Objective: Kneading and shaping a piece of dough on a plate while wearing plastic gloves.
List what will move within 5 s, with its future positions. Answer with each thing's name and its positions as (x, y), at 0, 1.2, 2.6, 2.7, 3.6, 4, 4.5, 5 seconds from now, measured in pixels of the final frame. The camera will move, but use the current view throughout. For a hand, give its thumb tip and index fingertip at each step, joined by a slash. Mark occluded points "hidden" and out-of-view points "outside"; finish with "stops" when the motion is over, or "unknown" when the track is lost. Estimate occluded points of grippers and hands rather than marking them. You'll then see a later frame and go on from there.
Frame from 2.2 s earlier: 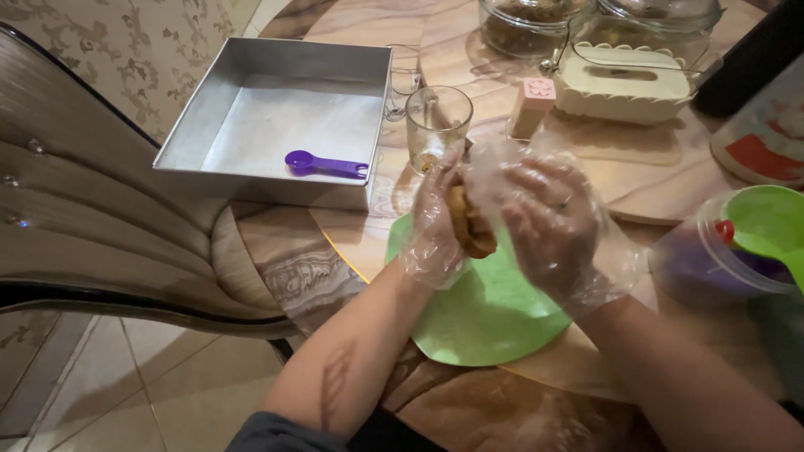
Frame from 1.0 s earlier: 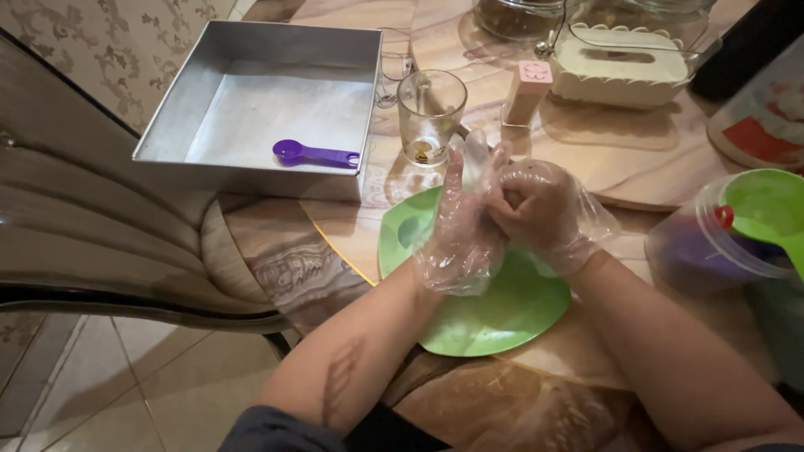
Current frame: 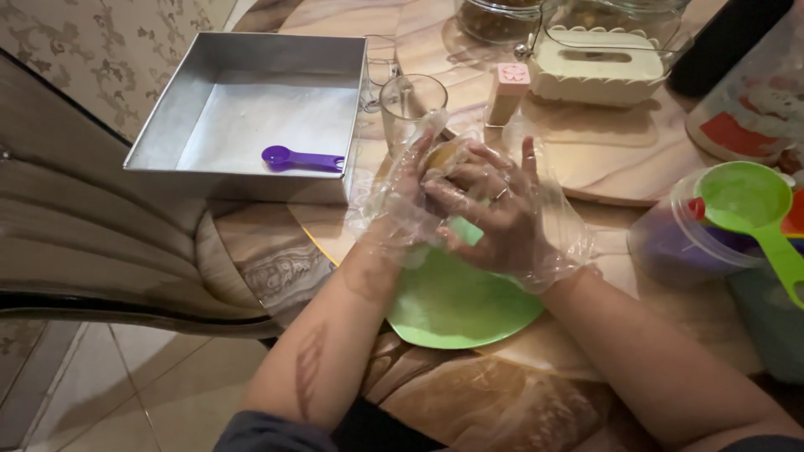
brown dough ball: hidden hidden (434, 178) (433, 176) hidden hidden (499, 157) (466, 178)
left hand: (424, 125)/(464, 144) (409, 129)/(470, 139) (418, 180)/(432, 143) (395, 156)/(426, 137) (433, 166)/(473, 157) (426, 163)/(472, 154) (401, 152)/(452, 136) (474, 174)/(470, 145)
right hand: (431, 222)/(424, 186) (442, 215)/(451, 167) (429, 263)/(420, 202) (439, 272)/(419, 203) (428, 218)/(463, 218) (445, 204)/(483, 227) (513, 126)/(491, 159) (439, 224)/(431, 179)

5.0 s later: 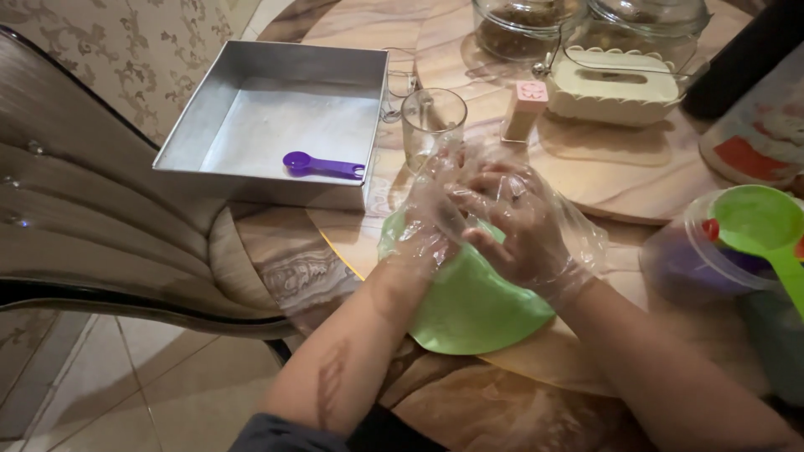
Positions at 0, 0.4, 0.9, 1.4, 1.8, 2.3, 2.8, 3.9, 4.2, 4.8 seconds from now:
brown dough ball: (483, 195) (461, 206) hidden hidden hidden (470, 179) (459, 196) hidden hidden (438, 167)
left hand: (488, 190)/(485, 162) (472, 174)/(487, 161) (441, 157)/(502, 158) (462, 185)/(487, 170) (461, 179)/(505, 172) (439, 174)/(462, 160) (453, 153)/(467, 172) (437, 154)/(495, 169) (458, 183)/(502, 182) (415, 147)/(446, 147)
right hand: (456, 239)/(448, 194) (459, 227)/(458, 158) (455, 232)/(460, 174) (471, 217)/(501, 239) (488, 200)/(490, 211) (474, 227)/(464, 216) (547, 170)/(539, 171) (468, 212)/(500, 241) (470, 207)/(492, 224) (539, 167)/(539, 181)

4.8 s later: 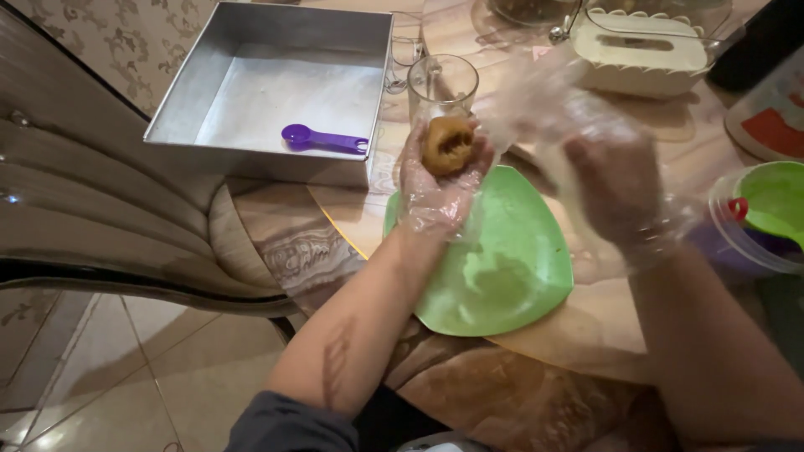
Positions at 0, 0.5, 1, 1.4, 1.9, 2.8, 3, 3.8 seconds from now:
brown dough ball: (447, 144) (489, 183) (499, 206) hidden hidden (464, 169) (475, 193) hidden
left hand: (423, 122)/(456, 123) (498, 143)/(486, 171) (392, 131)/(458, 103) (426, 140)/(486, 136) (440, 150)/(481, 137) (460, 130)/(462, 142) (487, 142)/(498, 166) (468, 150)/(553, 168)
right hand: (559, 145)/(556, 161) (544, 145)/(519, 93) (488, 183)/(506, 190) (462, 216)/(479, 218) (486, 196)/(512, 223) (506, 182)/(495, 137) (487, 196)/(491, 138) (518, 180)/(548, 207)

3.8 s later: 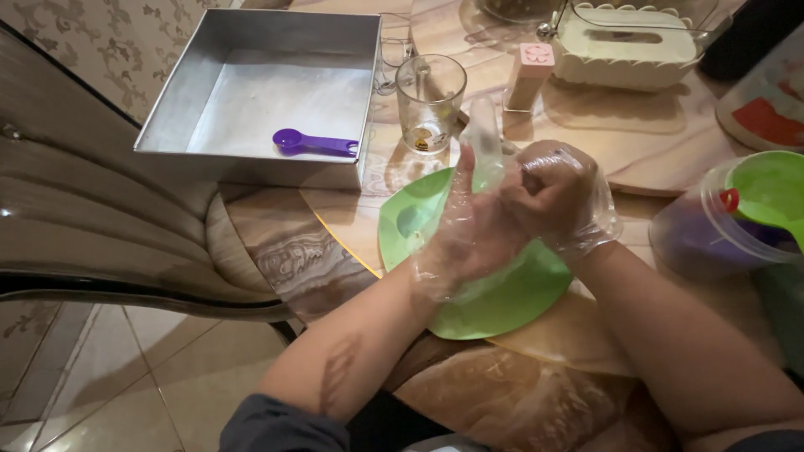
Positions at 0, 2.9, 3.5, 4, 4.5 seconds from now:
left hand: (457, 146)/(544, 161) (468, 163)/(498, 138) (429, 121)/(452, 94) (443, 120)/(457, 110) (425, 123)/(478, 125)
right hand: (510, 175)/(541, 201) (508, 174)/(524, 194) (441, 220)/(436, 161) (445, 215)/(447, 151) (479, 209)/(483, 159)

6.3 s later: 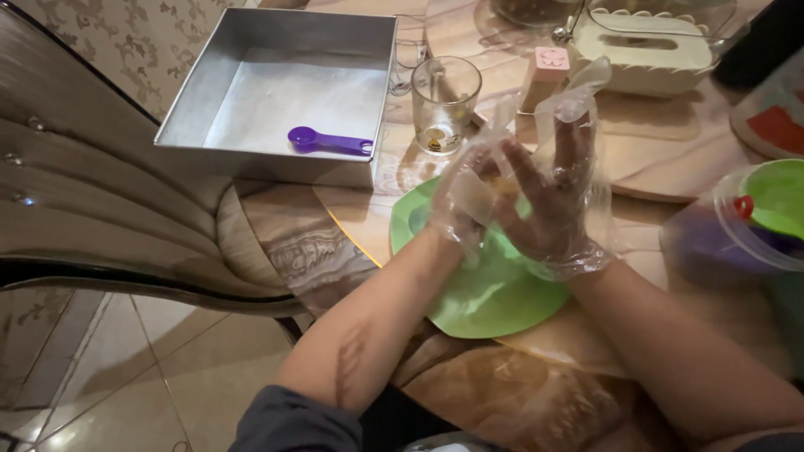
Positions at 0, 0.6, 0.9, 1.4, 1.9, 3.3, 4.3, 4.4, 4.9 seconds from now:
brown dough ball: (504, 191) hidden hidden hidden (463, 164) hidden hidden (482, 177) (479, 199)
left hand: (478, 153)/(504, 150) (521, 159)/(543, 138) (437, 146)/(472, 124) (446, 144)/(497, 126) (487, 210)/(500, 138) (482, 150)/(543, 161) (434, 131)/(521, 126) (439, 131)/(512, 126) (469, 136)/(482, 142)
right hand: (496, 187)/(496, 140) (480, 148)/(465, 155) (455, 234)/(463, 198) (482, 220)/(517, 244) (460, 211)/(460, 161) (503, 196)/(515, 195) (500, 198)/(503, 152) (479, 202)/(480, 146) (536, 146)/(557, 81)

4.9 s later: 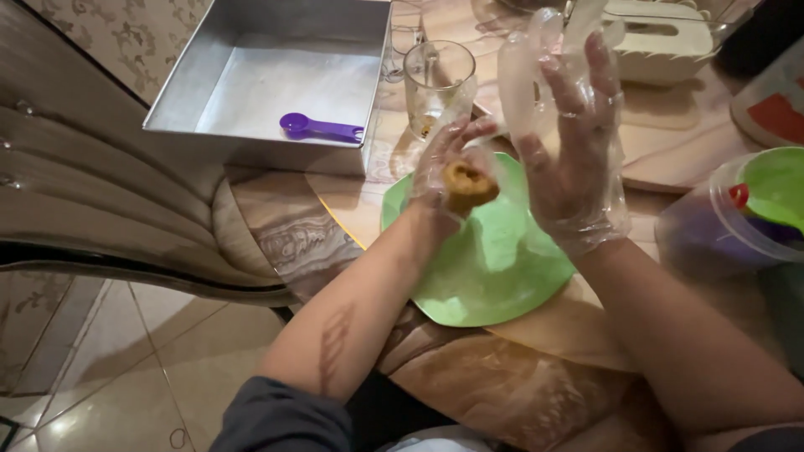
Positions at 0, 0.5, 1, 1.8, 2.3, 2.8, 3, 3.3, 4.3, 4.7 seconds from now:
brown dough ball: (469, 185) hidden hidden (547, 160) (493, 192) hidden hidden hidden (577, 133) hidden
left hand: (459, 120)/(472, 127) (444, 116)/(472, 109) (407, 136)/(480, 108) (458, 127)/(510, 125) (490, 130)/(497, 156) (454, 114)/(483, 114) (446, 115)/(502, 125) (441, 115)/(511, 138) (509, 146)/(532, 134) (494, 147)/(505, 108)
right hand: (522, 128)/(543, 60) (446, 189)/(444, 144) (475, 209)/(485, 219) (608, 85)/(562, 112) (579, 107)/(556, 108) (493, 165)/(494, 149) (475, 171)/(491, 150) (516, 171)/(519, 154) (604, 112)/(580, 137) (478, 179)/(472, 124)

